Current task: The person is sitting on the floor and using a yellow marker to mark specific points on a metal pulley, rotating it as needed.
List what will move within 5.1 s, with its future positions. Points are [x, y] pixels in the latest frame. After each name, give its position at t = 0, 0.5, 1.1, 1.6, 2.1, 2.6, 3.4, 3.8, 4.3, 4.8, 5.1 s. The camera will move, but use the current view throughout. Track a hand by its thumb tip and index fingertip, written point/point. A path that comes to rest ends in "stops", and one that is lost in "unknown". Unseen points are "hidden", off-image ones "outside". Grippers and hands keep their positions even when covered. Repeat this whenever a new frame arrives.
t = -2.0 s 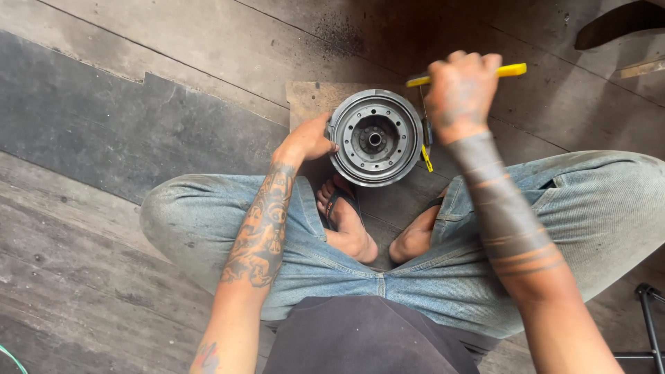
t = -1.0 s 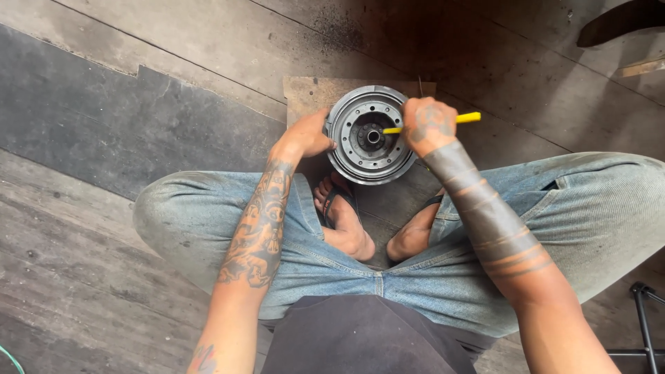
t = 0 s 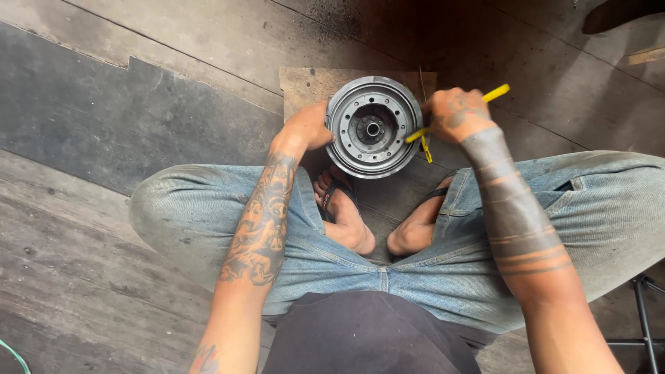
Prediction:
yellow-handled brush: [457, 114] [447, 111] [447, 108] [448, 102] [451, 109] [452, 109] [447, 104] [438, 119] [463, 76] [444, 80] [444, 78]
right hand: [434, 123]/[433, 117] [425, 119]/[420, 114] [426, 116]/[421, 114] [426, 117]/[420, 116] [426, 119]/[425, 116] [429, 119]/[429, 113] [423, 118]/[420, 111] [411, 127]/[410, 126] [426, 91]/[426, 87] [417, 86]/[416, 83] [415, 88]/[413, 85]

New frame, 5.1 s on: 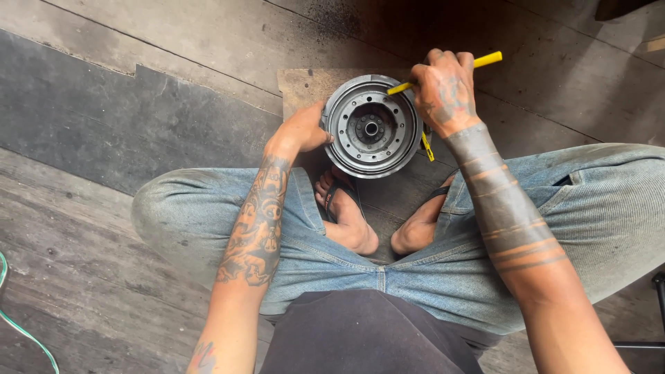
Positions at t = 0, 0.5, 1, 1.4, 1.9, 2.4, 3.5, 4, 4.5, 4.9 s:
yellow-handled brush: [445, 74] [438, 84] [441, 86] [438, 105] [436, 100] [411, 85] [402, 83] [385, 115] [381, 115] [396, 103]
right hand: [414, 86]/[412, 82] [416, 92]/[412, 88] [418, 89]/[416, 86] [417, 103]/[414, 94] [413, 99]/[410, 92] [392, 91]/[387, 87] [376, 92]/[375, 97] [364, 109]/[367, 111] [359, 114]/[360, 118] [371, 100]/[370, 104]

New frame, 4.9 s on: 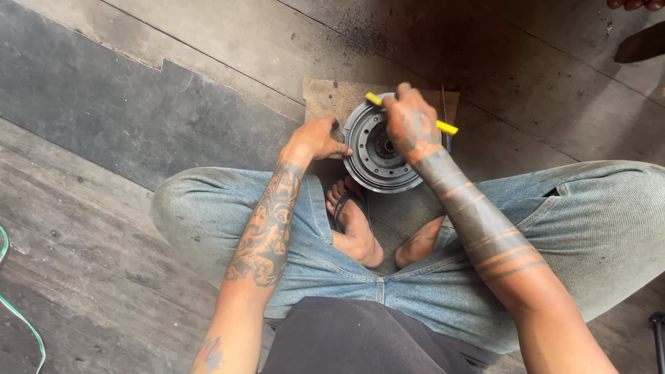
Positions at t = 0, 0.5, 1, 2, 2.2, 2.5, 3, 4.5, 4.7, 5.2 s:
round metal pulley drum: [392, 143] [391, 143] [389, 143] [384, 146] [385, 145] [383, 144] stops
yellow-handled brush: [412, 114] [399, 125] [391, 126] [475, 107] [433, 106] [461, 108] [449, 139] [435, 123] [433, 123] [442, 130]
left hand: [350, 153]/[332, 126] [349, 154]/[332, 126] [348, 154]/[332, 124] [348, 136]/[347, 106] [349, 135]/[350, 104] [346, 134]/[347, 106] [341, 133]/[339, 105] [347, 128]/[338, 97] [345, 127]/[344, 101] [343, 127]/[344, 104]
right hand: [388, 110]/[386, 113] [384, 120]/[381, 119] [373, 126]/[373, 130] [451, 112]/[443, 103] [421, 106]/[404, 105] [438, 107]/[428, 109] [442, 138]/[437, 138] [423, 118]/[415, 113] [415, 114]/[403, 110] [428, 122]/[419, 128]

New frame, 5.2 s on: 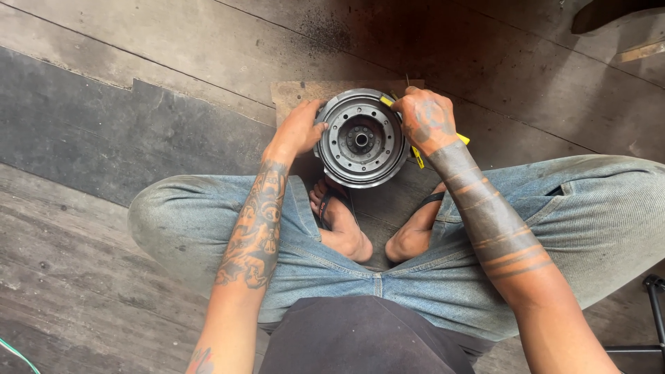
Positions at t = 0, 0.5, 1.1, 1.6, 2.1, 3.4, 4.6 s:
round metal pulley drum: [362, 138] [366, 142] [365, 143] [372, 144] [372, 146] [360, 139] [346, 118]
yellow-handled brush: [424, 119] [442, 166] [430, 126] [447, 119] [425, 107] [429, 113] [427, 131]
left hand: [325, 126]/[324, 103] [327, 147]/[315, 126] [333, 130]/[329, 107] [336, 134]/[324, 123] [336, 124]/[334, 109] [328, 120]/[321, 108] [305, 107]/[299, 98]
right hand: [409, 113]/[401, 119] [426, 168]/[418, 164] [421, 123]/[411, 121] [430, 118]/[423, 115] [405, 105]/[398, 108] [417, 109]/[410, 105] [409, 138]/[397, 130]

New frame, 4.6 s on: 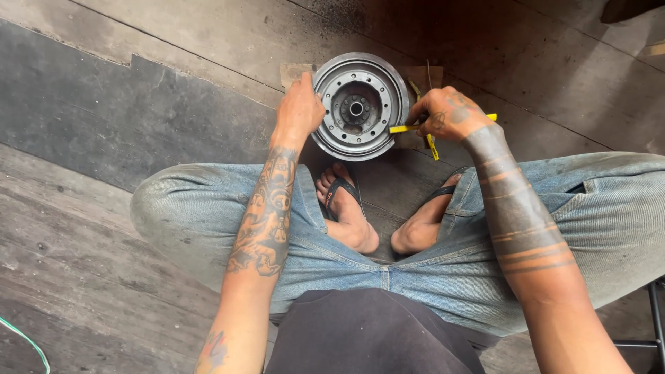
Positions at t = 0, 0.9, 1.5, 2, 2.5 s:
yellow-handled brush: [443, 124] [445, 98] [447, 98] [478, 77] [486, 77]
right hand: [423, 130]/[411, 122] [421, 105]/[414, 99] [423, 106]/[417, 97] [451, 80]/[444, 67] [452, 83]/[448, 71]

